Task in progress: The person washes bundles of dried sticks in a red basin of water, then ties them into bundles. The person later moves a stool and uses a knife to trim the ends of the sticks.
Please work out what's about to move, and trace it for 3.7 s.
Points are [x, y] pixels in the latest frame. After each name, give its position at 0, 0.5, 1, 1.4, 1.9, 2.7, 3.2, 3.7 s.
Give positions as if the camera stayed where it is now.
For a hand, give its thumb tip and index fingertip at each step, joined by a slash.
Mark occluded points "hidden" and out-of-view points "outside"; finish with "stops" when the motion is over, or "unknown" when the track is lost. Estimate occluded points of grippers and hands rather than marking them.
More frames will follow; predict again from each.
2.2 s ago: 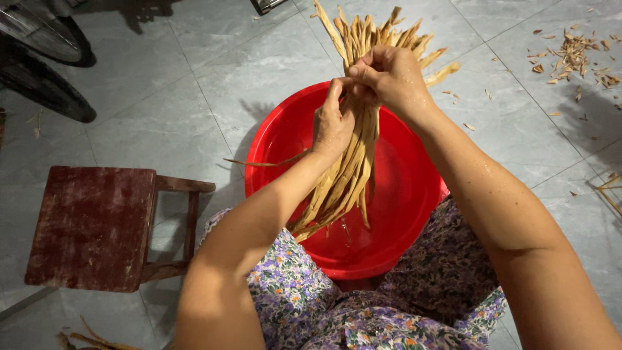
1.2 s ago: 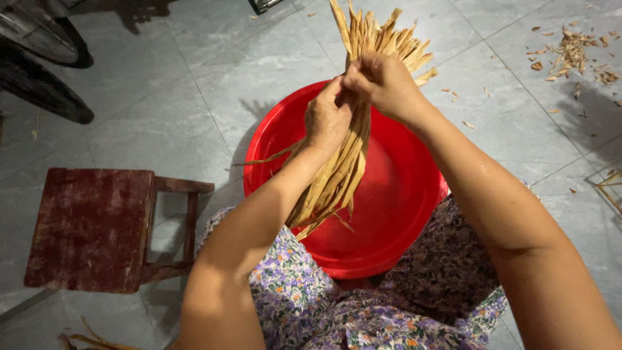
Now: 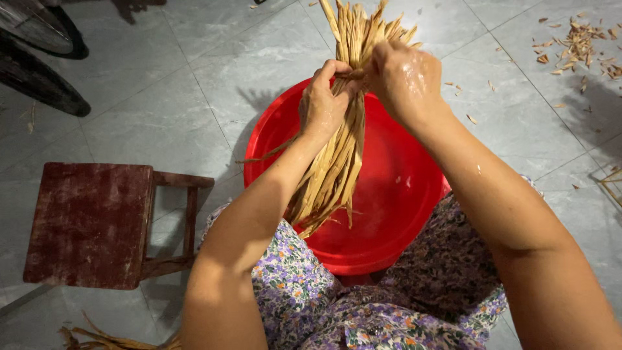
bundle of dried sticks: [343, 122] [349, 122] [354, 126] [344, 120] [331, 120] stops
left hand: [358, 83]/[347, 71] [356, 96]/[349, 75] [354, 89]/[339, 74] [345, 86]/[335, 77] [336, 79]/[327, 71] [338, 90]/[320, 65] [334, 86]/[314, 66] [338, 81]/[313, 58]
right hand: [361, 63]/[381, 65] [357, 105]/[357, 95] [348, 79]/[353, 71] [355, 80]/[370, 73] [348, 95]/[356, 87] [352, 81]/[355, 75] [345, 90]/[348, 78] [354, 81]/[357, 80]

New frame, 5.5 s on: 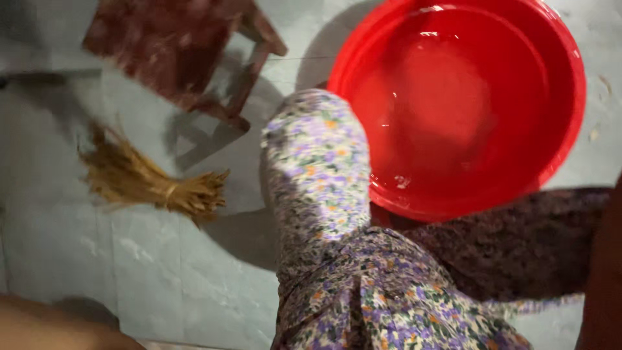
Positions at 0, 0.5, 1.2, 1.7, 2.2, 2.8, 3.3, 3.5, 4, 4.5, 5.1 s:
bundle of dried sticks: hidden [167, 189] [144, 192] [144, 192] [144, 192] [144, 192] [143, 193] [143, 200] [147, 247] [159, 235] [159, 235]
bundle of dried sticks: [151, 182] [151, 182] [151, 182] [151, 182] [151, 182] [137, 144] [139, 156] [144, 174] [145, 219] [166, 213] [166, 213]
red plastic basin: [455, 102] [455, 102] [455, 102] [455, 102] [455, 102] [465, 107] [461, 109] [456, 105] [403, 91] [391, 94] [383, 95]
dark red wooden stool: [175, 44] [175, 44] [175, 44] outside outside hidden hidden hidden hidden hidden hidden
left hand: [139, 153]/[106, 149] [173, 179]/[158, 178] [195, 67]/[179, 81] [226, 15]/[203, 35] outside [222, 123]/[204, 98] [200, 161]/[197, 152] [201, 190]/[197, 183] [214, 264]/[208, 261] [268, 136]/[256, 119] [293, 129]/[285, 117]

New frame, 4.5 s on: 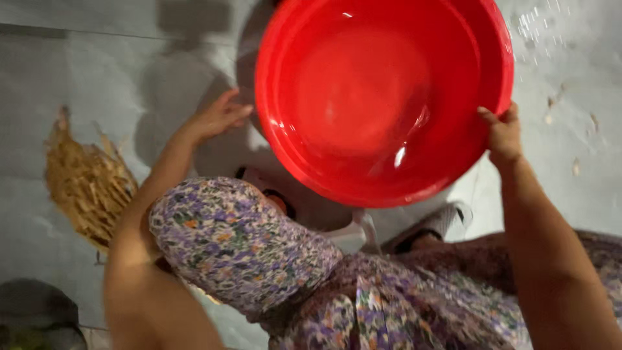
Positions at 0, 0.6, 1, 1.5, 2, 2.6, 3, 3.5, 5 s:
bundle of dried sticks: [87, 199] [87, 199] [87, 199] [87, 199] [102, 260] outside outside stops
bundle of dried sticks: [99, 180] [99, 180] [99, 180] [99, 180] [131, 213] [200, 313] [172, 321] stops
red plastic basin: [384, 83] [374, 83] [327, 53] [222, 40] [207, 36] [203, 14] [209, 30] [156, 67] [85, 175]
left hand: [244, 114]/[232, 94] [273, 109]/[265, 95] [230, 96]/[209, 88] [178, 214]/[123, 233] [193, 226]/[159, 246] [252, 305]/[245, 323] [210, 155]/[207, 153] [176, 169]/[181, 172] outside
right hand: [479, 107]/[488, 96] [469, 117]/[474, 105] [433, 68]/[430, 51] [327, 88]/[322, 72] [320, 101]/[317, 102] outside outside/[314, 6] [256, 19]/[264, 27] outside

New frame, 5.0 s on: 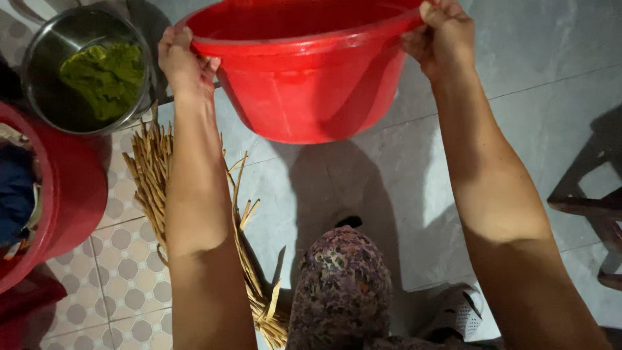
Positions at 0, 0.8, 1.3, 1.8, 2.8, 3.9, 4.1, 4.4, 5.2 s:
bundle of dried sticks: [155, 199] [155, 199] [155, 199] [155, 199] [155, 199] [155, 199] [155, 199] [155, 199] [195, 223]
red plastic basin: [306, 63] [309, 47] [273, 32] [246, 21] [286, 3] [348, 77] [355, 89] [329, 126] [329, 126]
left hand: [183, 27]/[177, 23] outside unknown
right hand: [428, 3]/outside [423, 33]/[416, 22] [431, 171]/[422, 167] [426, 237]/[418, 230] [441, 261]/[435, 253] [472, 252]/[465, 242] [488, 252]/[485, 243] [492, 243]/[490, 235] [500, 241]/[498, 234]

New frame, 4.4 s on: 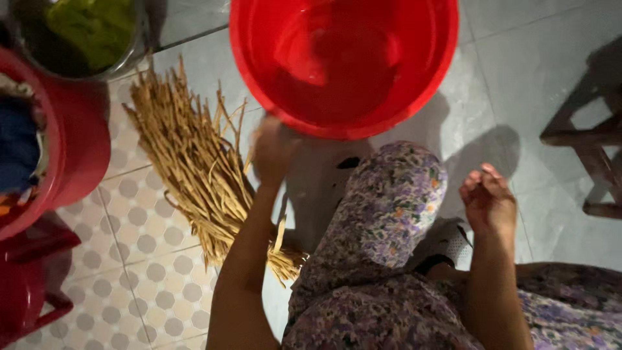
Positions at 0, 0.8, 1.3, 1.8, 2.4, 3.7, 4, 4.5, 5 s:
bundle of dried sticks: [199, 180] [199, 176] [167, 138] [393, 36] [338, 51] [482, 17] [413, 55] [431, 57] [431, 57]
bundle of dried sticks: [211, 160] [211, 156] [169, 106] [350, 44] [316, 55] [320, 38] [352, 70] [366, 71] [402, 83]
left hand: [302, 147]/[276, 127] [233, 192]/[189, 202] [143, 126]/[145, 105] outside [359, 80]/[353, 55] [318, 90]/[327, 91] [393, 89]/[405, 96] [374, 99]/[359, 71] [553, 194]/[588, 145]
right hand: [489, 176]/[487, 169] [497, 174]/[494, 168] [507, 162]/[506, 154] [508, 152]/[565, 99] [426, 117]/[448, 87] [579, 34]/[574, 28] [464, 86]/[450, 85] [479, 101]/[476, 90] [530, 168]/[570, 152]

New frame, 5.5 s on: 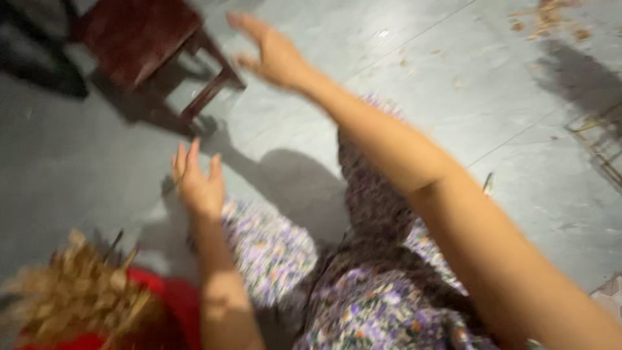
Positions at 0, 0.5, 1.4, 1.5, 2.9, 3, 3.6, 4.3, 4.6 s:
dark red wooden stool: [146, 44] [146, 44] [133, 65] [131, 67] outside outside outside outside outside
left hand: [218, 160]/[197, 143] [255, 152]/[247, 115] [141, 111]/[162, 134] [132, 99]/[156, 128] [312, 50]/[316, 76] [327, 42]/[324, 74] outside outside outside
right hand: [225, 63]/[222, 14] [270, 106]/[257, 83] [319, 149]/[306, 132] [325, 147]/[313, 129] [506, 23]/[460, 51] outside/[490, 25] outside outside outside

